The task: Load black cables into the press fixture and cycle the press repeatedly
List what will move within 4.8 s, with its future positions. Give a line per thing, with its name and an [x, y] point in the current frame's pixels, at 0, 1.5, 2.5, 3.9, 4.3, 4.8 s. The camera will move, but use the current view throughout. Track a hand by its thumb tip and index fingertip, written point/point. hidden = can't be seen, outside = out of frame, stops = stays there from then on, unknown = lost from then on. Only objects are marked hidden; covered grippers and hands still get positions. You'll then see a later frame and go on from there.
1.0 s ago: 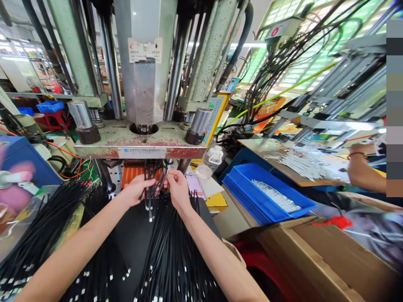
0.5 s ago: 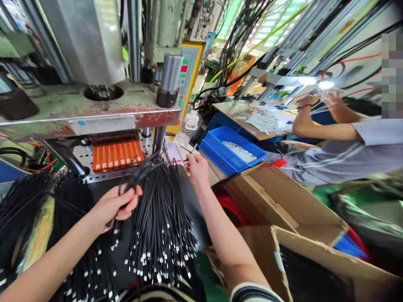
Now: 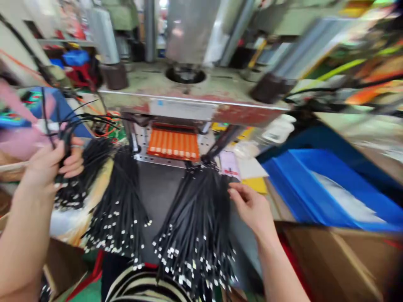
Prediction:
pair of black cables: hidden hidden hidden [166, 165] [182, 134] [167, 137]
left hand: [67, 144]/[84, 144] [149, 139]/[148, 134] [164, 122]/[167, 122] [188, 142]/[177, 144] [200, 115]/[196, 118] [160, 165]/[169, 152]
right hand: [227, 189]/[224, 184] [155, 130]/[159, 138] [155, 140]/[160, 139] [162, 168]/[159, 173] [162, 144]/[163, 150] [167, 135]/[164, 134]

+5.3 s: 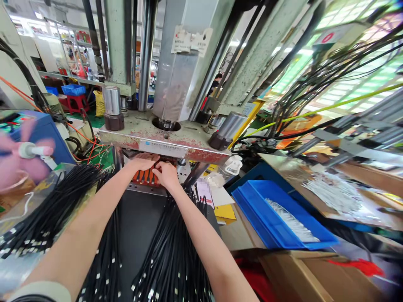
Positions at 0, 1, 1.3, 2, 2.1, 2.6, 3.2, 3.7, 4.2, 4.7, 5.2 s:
flat black cable: hidden [152, 184] [146, 177] [135, 187] [142, 190] [162, 193] [154, 174] [158, 181] [159, 173] stops
flat black cable: hidden hidden hidden [146, 197] [150, 198] [165, 194] [165, 172] [165, 177] [164, 173] stops
left hand: [159, 156]/[158, 157] [159, 183]/[154, 189] [150, 183]/[149, 185] [139, 192]/[144, 191] [146, 191]/[150, 195] [174, 181]/[168, 188] [160, 183]/[165, 177] [163, 190]/[168, 178] unknown
right hand: [155, 170]/[156, 169] [166, 208]/[164, 214] [144, 217]/[146, 209] [147, 198]/[148, 204] [151, 194]/[154, 200] [159, 198]/[158, 201] [164, 164]/[163, 170] [165, 167]/[162, 166] [159, 172]/[165, 172] [182, 204]/[187, 213] [167, 210]/[165, 212]

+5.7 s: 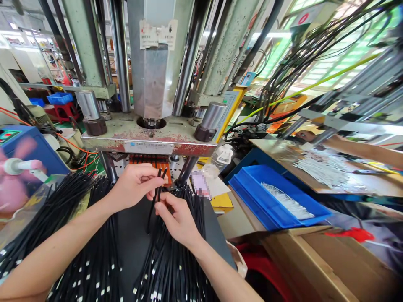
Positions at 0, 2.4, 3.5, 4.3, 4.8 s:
pair of black cables: [156, 193] [163, 169] stops

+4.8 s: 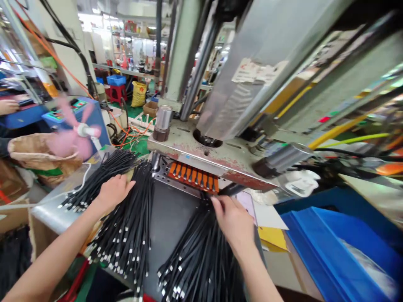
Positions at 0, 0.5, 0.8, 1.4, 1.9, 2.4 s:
flat black cable: hidden hidden [161, 181] [197, 206] [147, 191] hidden
flat black cable: hidden [226, 225] [200, 212] [189, 201] [153, 209] [150, 209]
left hand: [134, 183]/[127, 184] [135, 177]/[131, 181] [162, 187]/[165, 185] [208, 196]/[206, 204] [149, 170]/[145, 173] [134, 172]/[127, 161]
right hand: [209, 200]/[213, 202] [227, 219]/[227, 223] [213, 213]/[208, 206] [212, 198]/[214, 197] [166, 238]/[171, 244] [172, 218]/[170, 215]

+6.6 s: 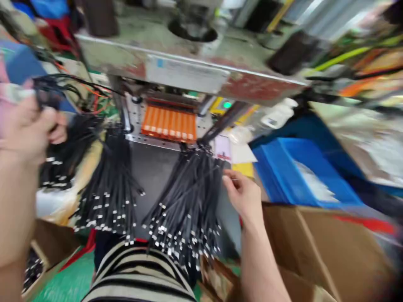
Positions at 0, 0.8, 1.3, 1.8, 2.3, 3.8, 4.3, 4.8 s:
pair of black cables: hidden [121, 167] [146, 121] [140, 113] [148, 120] hidden [156, 98] [156, 98]
pair of black cables: hidden hidden hidden hidden hidden [177, 112] [163, 118] [163, 123]
right hand: [219, 179]/[217, 175] [131, 179]/[138, 180] [147, 108]/[152, 113] [153, 107]/[154, 107] [157, 119]/[162, 118] [159, 145]/[156, 148] [162, 107]/[160, 112] [168, 110]/[167, 110]

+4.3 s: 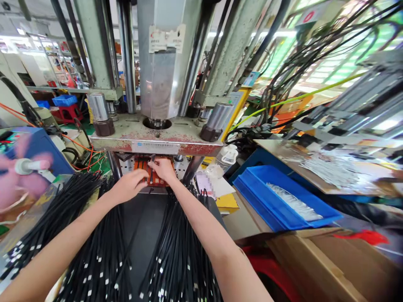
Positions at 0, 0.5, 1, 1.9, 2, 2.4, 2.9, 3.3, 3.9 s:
pair of black cables: hidden hidden hidden [166, 195] [166, 195] [163, 185] [162, 167] [162, 171] [164, 174]
left hand: [146, 182]/[149, 174] [151, 171]/[154, 166] [154, 165]/[155, 161] [163, 195]/[169, 194] [168, 193]/[171, 195] [168, 176]/[164, 180] [162, 173]/[163, 164] [161, 188]/[165, 176] [163, 160]/[162, 157]
right hand: [150, 162]/[149, 166] [155, 164]/[155, 163] [167, 175]/[166, 174] [169, 199]/[172, 197] [169, 194]/[174, 190] [158, 203]/[158, 206] [160, 164]/[161, 170] [163, 167]/[160, 163] [167, 172]/[169, 172]

